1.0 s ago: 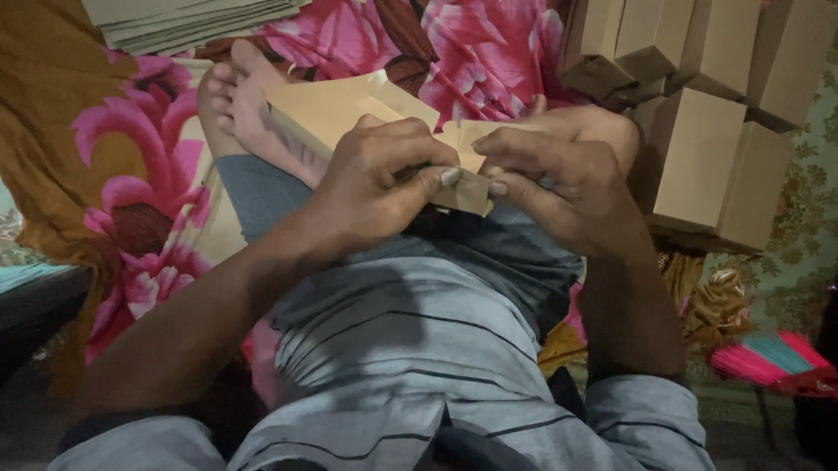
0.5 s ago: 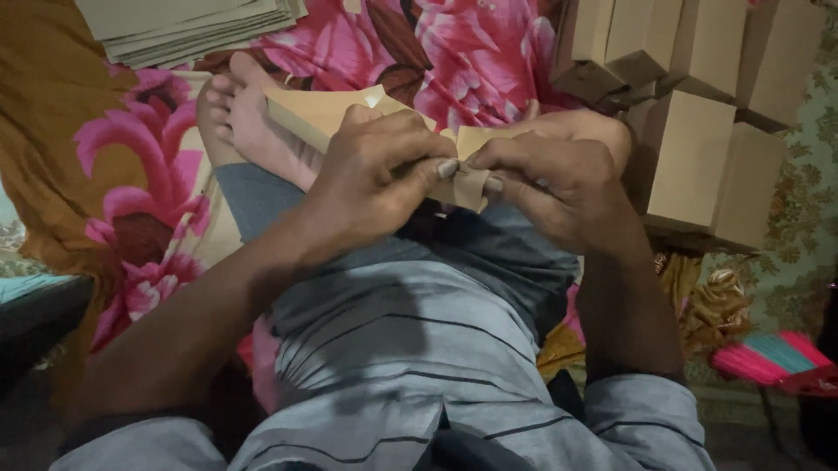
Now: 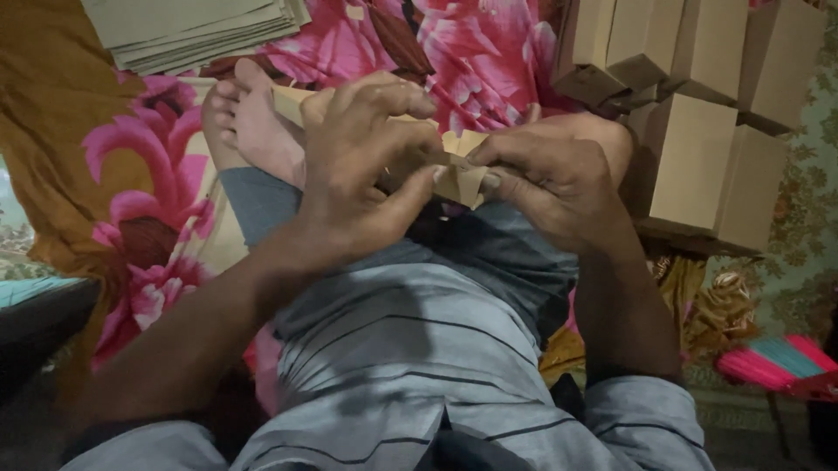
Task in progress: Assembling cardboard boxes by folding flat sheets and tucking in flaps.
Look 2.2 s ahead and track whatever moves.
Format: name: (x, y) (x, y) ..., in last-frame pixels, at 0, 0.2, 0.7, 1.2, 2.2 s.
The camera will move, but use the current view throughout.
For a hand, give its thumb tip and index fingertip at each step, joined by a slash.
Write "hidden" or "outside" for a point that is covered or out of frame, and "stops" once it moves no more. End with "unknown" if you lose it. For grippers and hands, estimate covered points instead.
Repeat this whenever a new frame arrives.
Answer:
left hand: (442, 160)/(435, 146) (451, 168)/(441, 162) (450, 176)/(442, 175) (448, 177)/(440, 180) (442, 171)/(441, 169)
right hand: (477, 174)/(468, 170) (472, 174)/(461, 169) (466, 182)/(456, 174) (461, 187)/(453, 180) (468, 167)/(476, 173)

